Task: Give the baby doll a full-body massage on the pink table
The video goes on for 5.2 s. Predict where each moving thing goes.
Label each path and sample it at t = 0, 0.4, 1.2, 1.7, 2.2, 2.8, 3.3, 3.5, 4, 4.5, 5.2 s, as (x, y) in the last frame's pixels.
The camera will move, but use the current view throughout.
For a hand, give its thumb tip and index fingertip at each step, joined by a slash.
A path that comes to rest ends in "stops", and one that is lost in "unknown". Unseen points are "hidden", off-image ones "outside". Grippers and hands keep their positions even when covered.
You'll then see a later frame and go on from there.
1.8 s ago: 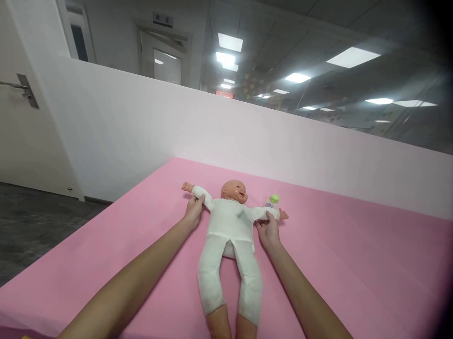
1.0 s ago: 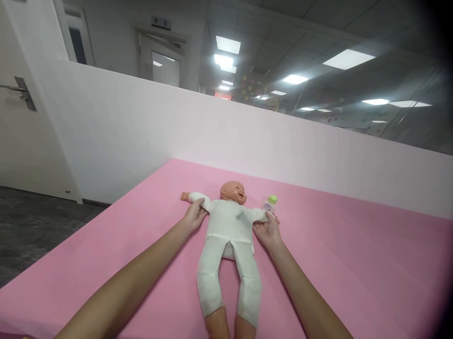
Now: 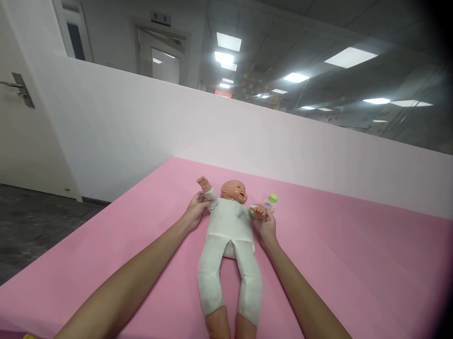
left hand: (214, 202)/(210, 195) (218, 203)/(219, 195) (213, 198)/(208, 195) (214, 201)/(212, 198) (215, 201)/(212, 208) (215, 201)/(209, 210) (215, 202)/(211, 195) (216, 203)/(214, 194) stops

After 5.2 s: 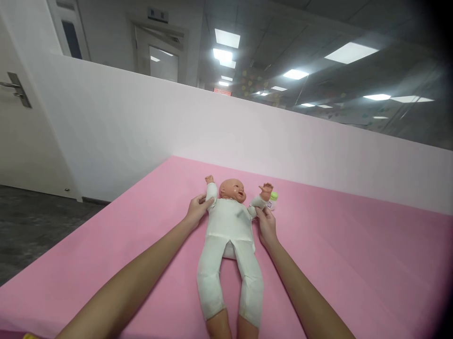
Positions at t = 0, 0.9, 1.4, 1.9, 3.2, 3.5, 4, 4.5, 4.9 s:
left hand: (216, 198)/(215, 195) (218, 202)/(219, 195) (217, 198)/(215, 204) (218, 205)/(219, 200) (215, 199)/(209, 208) (215, 199)/(209, 207) (215, 199)/(209, 207) (215, 199)/(211, 207) (215, 199)/(215, 203)
right hand: (256, 207)/(256, 203) (255, 207)/(254, 209) (256, 206)/(253, 209) (254, 210)/(253, 205) (257, 206)/(255, 207) (256, 206)/(254, 209) (256, 206)/(254, 210) stops

